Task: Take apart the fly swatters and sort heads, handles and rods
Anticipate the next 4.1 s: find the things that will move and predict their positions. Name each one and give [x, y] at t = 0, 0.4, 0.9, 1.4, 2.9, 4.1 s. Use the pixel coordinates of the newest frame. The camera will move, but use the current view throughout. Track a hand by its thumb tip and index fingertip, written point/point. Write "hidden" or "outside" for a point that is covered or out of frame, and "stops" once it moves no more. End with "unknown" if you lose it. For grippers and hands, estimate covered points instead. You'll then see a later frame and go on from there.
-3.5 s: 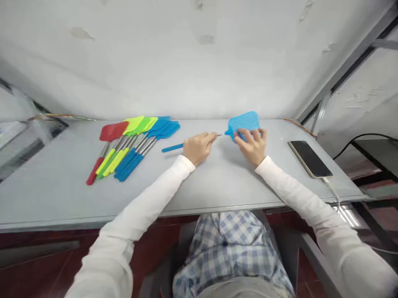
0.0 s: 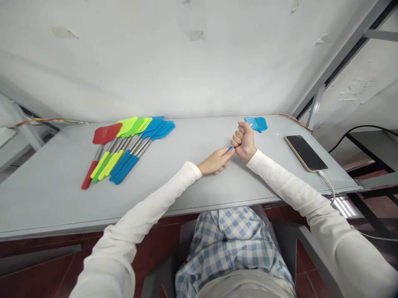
metal fly swatter rod: [239, 138] [246, 141] [232, 148] [231, 151] stops
blue fly swatter handle: [228, 151] [204, 138] [208, 140] [233, 133] [272, 142] [272, 142]
left hand: [238, 150]/[229, 157] [206, 139]/[210, 138] [213, 146]/[212, 130] [221, 150]/[221, 136] [159, 139]/[156, 136] [204, 139]/[209, 138]
right hand: [236, 123]/[245, 134] [249, 118]/[254, 122] [228, 139]/[228, 130] [232, 126]/[232, 124] [243, 130]/[241, 131] [236, 129]/[237, 138]

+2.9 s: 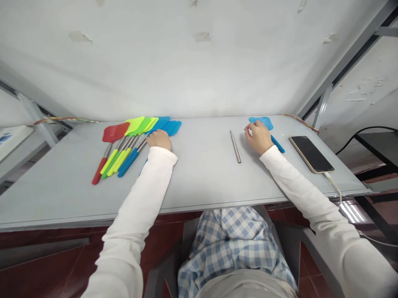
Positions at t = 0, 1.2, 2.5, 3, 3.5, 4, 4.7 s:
left hand: [164, 138]/[162, 135] [209, 139]/[214, 138] [211, 141]/[216, 139] [208, 136]/[212, 137] [209, 140]/[215, 139] [211, 141]/[218, 140] [214, 142]/[220, 142]
right hand: [247, 130]/[245, 131] [241, 129]/[241, 138] [242, 126]/[238, 117] [243, 131]/[242, 140] [241, 135]/[240, 138] [239, 130]/[235, 125] [240, 134]/[237, 130]

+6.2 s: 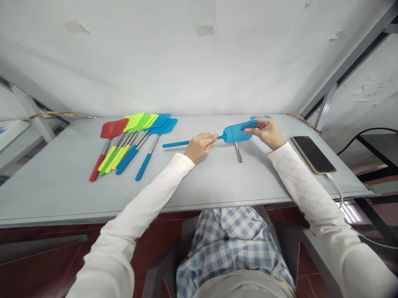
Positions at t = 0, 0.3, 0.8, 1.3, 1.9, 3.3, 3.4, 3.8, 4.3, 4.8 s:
blue fly swatter head: [238, 132] [246, 124] [249, 134] [283, 96] [252, 121] [257, 122] stops
metal fly swatter rod: [204, 140] [206, 136] [222, 151] [221, 190] [208, 146] [245, 136] [243, 133] [229, 143] [239, 155] [239, 155]
blue fly swatter handle: [175, 144] hidden hidden hidden hidden hidden hidden hidden hidden [274, 139]
left hand: [213, 139]/[220, 139] [217, 135]/[221, 136] [230, 145]/[231, 152] [236, 155]/[225, 169] [209, 125]/[205, 138] [232, 151]/[225, 160] [227, 153]/[218, 166] [203, 153]/[208, 151] [212, 153]/[208, 140] [179, 152]/[174, 144]
right hand: [242, 131]/[242, 128] [253, 119]/[250, 125] [253, 129]/[245, 129] [273, 102]/[266, 109] [256, 126]/[252, 125] [250, 111]/[251, 129] [252, 106]/[257, 121] [228, 127]/[227, 122] [220, 133]/[220, 136] [261, 137]/[264, 131]

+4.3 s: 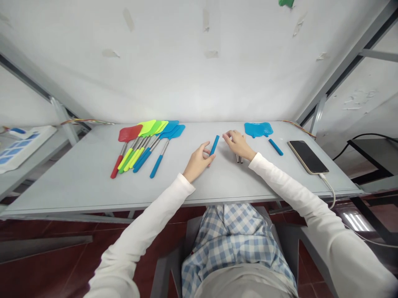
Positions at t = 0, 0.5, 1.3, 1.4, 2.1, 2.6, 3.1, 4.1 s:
metal fly swatter rod: [241, 159] [241, 159] [236, 148] [237, 147] [239, 156] stops
metal fly swatter rod: [238, 157] [238, 157] [234, 147] [234, 147] [236, 156] stops
blue fly swatter handle: [214, 147] [269, 142] [284, 145] stops
blue fly swatter head: [176, 132] [176, 132] [212, 131] [221, 127] [237, 132] [238, 133] [244, 141] [240, 140]
metal fly swatter rod: [165, 147] [165, 147] [198, 149] [203, 146] [208, 146] [207, 144] [209, 148] [206, 143]
blue fly swatter handle: [157, 166] [157, 166] [187, 161] [191, 158] [182, 158] [180, 154] [182, 150] [181, 145]
left hand: [216, 155]/[212, 144] [187, 154]/[182, 147] [193, 157]/[194, 152] [197, 156]/[198, 150] [221, 141]/[220, 140] [222, 141]/[221, 144] [222, 148]/[222, 148] [216, 144]/[219, 146]
right hand: [223, 137]/[223, 140] [260, 141]/[263, 136] [232, 151]/[234, 141] [231, 148]/[236, 135] [237, 134]/[228, 134] [241, 145]/[233, 141] [252, 122]/[236, 133] [252, 125]/[238, 133]

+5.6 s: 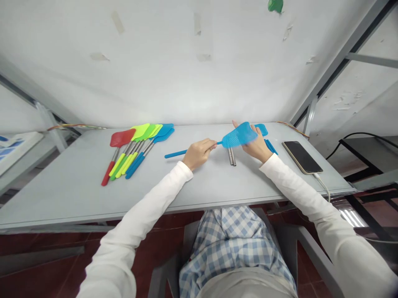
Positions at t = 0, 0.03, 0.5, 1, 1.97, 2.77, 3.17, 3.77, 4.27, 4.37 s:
blue fly swatter head: [239, 136] [239, 142] [238, 150] [237, 133] [242, 143] [236, 128] [234, 142] [241, 142] [229, 140] [230, 136]
blue fly swatter handle: [176, 154] [176, 152] [172, 146] [179, 153] [176, 151] [178, 156] [173, 153] [177, 157] [168, 152] [169, 153]
left hand: [215, 146]/[217, 148] [215, 148]/[218, 150] [211, 148]/[215, 151] [215, 141]/[218, 145] [217, 146]/[219, 147] [214, 140]/[217, 143] [212, 148]/[215, 149] [214, 148]/[217, 148] [207, 145]/[210, 146] [207, 145]/[211, 146]
right hand: [238, 135]/[232, 126] [237, 133]/[231, 124] [234, 154]/[224, 140] [231, 142]/[227, 144] [239, 126]/[232, 141] [229, 141]/[226, 145] [229, 145]/[225, 129] [241, 132]/[229, 136] [227, 155]/[216, 144] [230, 155]/[218, 147]

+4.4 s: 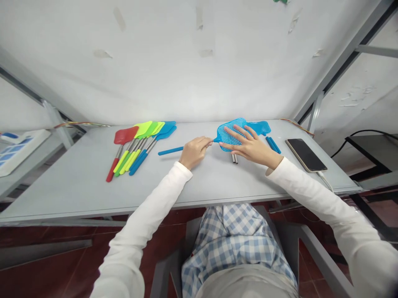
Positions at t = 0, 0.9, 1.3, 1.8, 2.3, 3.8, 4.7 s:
blue fly swatter head: [233, 134] [233, 138] [236, 144] [232, 146] [229, 141] [230, 144] [222, 161]
metal fly swatter rod: [199, 145] [200, 147] [202, 150] [199, 149] [197, 149] [200, 149] [190, 144]
blue fly swatter handle: [171, 151] [170, 155] [171, 153] [169, 154] [167, 155] [171, 154] [167, 160]
left hand: [210, 143]/[213, 144] [210, 145]/[212, 146] [214, 149]/[215, 150] [211, 148]/[213, 148] [208, 147]/[210, 146] [213, 148]/[214, 148] [200, 138]/[202, 136]
right hand: [232, 153]/[220, 145] [231, 142]/[223, 131] [230, 148]/[231, 131] [230, 152]/[224, 139] [228, 154]/[221, 145] [216, 152]/[218, 137] [223, 158]/[220, 159]

